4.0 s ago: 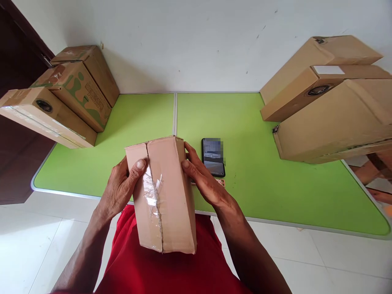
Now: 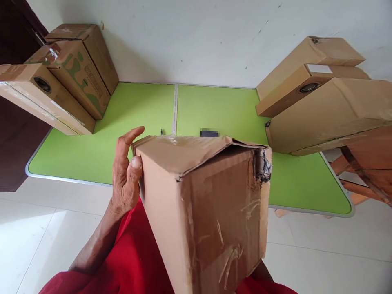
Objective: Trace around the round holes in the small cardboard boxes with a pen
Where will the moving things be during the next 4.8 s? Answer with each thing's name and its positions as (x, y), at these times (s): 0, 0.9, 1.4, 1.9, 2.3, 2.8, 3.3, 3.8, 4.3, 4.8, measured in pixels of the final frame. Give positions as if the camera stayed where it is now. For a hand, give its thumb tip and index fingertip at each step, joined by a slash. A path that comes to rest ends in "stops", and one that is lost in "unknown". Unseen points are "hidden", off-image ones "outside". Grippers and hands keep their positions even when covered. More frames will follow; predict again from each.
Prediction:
small taped cardboard box with torn corner hole: (205, 212) (151, 192) (166, 219) (173, 227) (177, 227) (178, 225) (169, 219) (166, 219) (166, 216) (166, 216)
black smartphone: (209, 134) (209, 134) (209, 134) (209, 134) (209, 134) (209, 134) (209, 134) (207, 147) (199, 139) (191, 137)
left hand: (142, 154)/(143, 129) (140, 149)/(152, 131) (151, 181)/(163, 166) (169, 182)/(174, 175) (174, 179)/(178, 176) (175, 183)/(189, 177) (172, 186)/(186, 185) (168, 185)/(178, 181) (165, 181)/(176, 179) (164, 179)/(176, 176)

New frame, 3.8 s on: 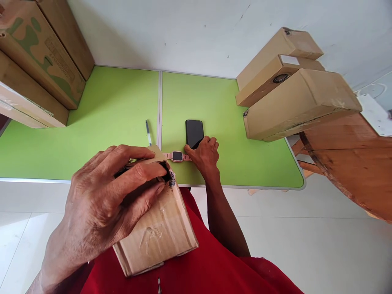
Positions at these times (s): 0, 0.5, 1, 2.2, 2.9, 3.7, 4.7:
small taped cardboard box with torn corner hole: (154, 216) (155, 212) (155, 211) (147, 211) (144, 213) (148, 206) (143, 209)
black smartphone: (195, 134) (185, 127) (176, 125) (174, 130) (177, 124) (169, 125) (169, 125)
left hand: (156, 178)/(166, 173) (152, 174)/(164, 170) (151, 172)/(164, 168) (143, 169)/(155, 162) (138, 169)/(152, 165) (141, 166)/(149, 163) (133, 171)/(148, 163)
right hand: (189, 146)/(200, 141) (180, 137)/(192, 134) (171, 135)/(182, 133) (181, 143)/(189, 141) (175, 141)/(186, 130) (202, 139)/(200, 135) unknown

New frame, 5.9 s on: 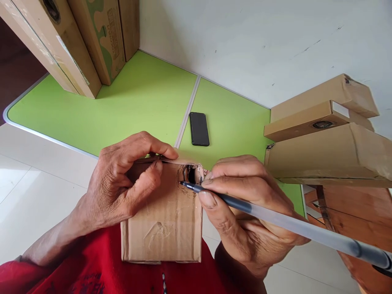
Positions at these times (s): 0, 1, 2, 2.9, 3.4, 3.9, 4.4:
small taped cardboard box with torn corner hole: (162, 212) (164, 206) (166, 208) (165, 212) (164, 215) (148, 215) (142, 217)
black smartphone: (199, 129) (199, 129) (200, 126) (270, 159) (268, 178) (266, 209) hidden
ballpoint pen: hidden (180, 117) (176, 128) stops
left hand: (156, 158)/(173, 161) (152, 153)/(165, 153) (159, 168)/(168, 158) (159, 166)/(167, 157) (162, 172)/(166, 157) (155, 168)/(161, 158) (155, 169)/(158, 168)
right hand: (202, 184)/(202, 192) (170, 135)/(171, 141) (188, 131)/(202, 128) (280, 156)/(243, 146) unknown

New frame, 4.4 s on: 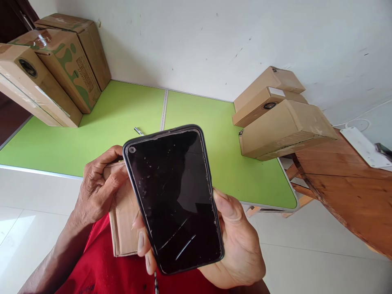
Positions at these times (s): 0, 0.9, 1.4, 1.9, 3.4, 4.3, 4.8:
small taped cardboard box with torn corner hole: (125, 211) (129, 209) (127, 209) (131, 207) (143, 204) (144, 203) (128, 207)
black smartphone: (174, 199) (182, 193) (179, 196) (186, 193) (219, 184) (232, 171) (187, 202)
left hand: (130, 169)/(133, 169) (130, 165)/(136, 161) (126, 165)/(134, 160) (126, 163)/(134, 158) (129, 161)/(136, 155) (128, 161)/(137, 156) (128, 162)/(137, 160)
right hand: (211, 180)/(164, 203) (217, 176)/(166, 181) (213, 187)/(202, 201) (219, 178)/(199, 195) (265, 159)/(200, 175) (253, 151)/(225, 146) (211, 171)/(168, 179)

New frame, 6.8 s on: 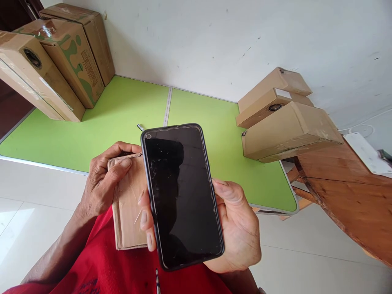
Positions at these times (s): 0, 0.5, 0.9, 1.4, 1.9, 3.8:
small taped cardboard box with torn corner hole: (130, 204) (136, 201) (138, 199) (148, 198) (149, 192) (271, 158)
black smartphone: (183, 196) (191, 194) (198, 149) (201, 130) (196, 132) (229, 123)
left hand: (131, 158)/(141, 156) (132, 155)/(142, 155) (132, 154)/(142, 155) (131, 153)/(141, 152) (133, 148)/(142, 150) (265, 123)/(252, 133)
right hand: (212, 168)/(168, 179) (229, 159)/(170, 161) unknown

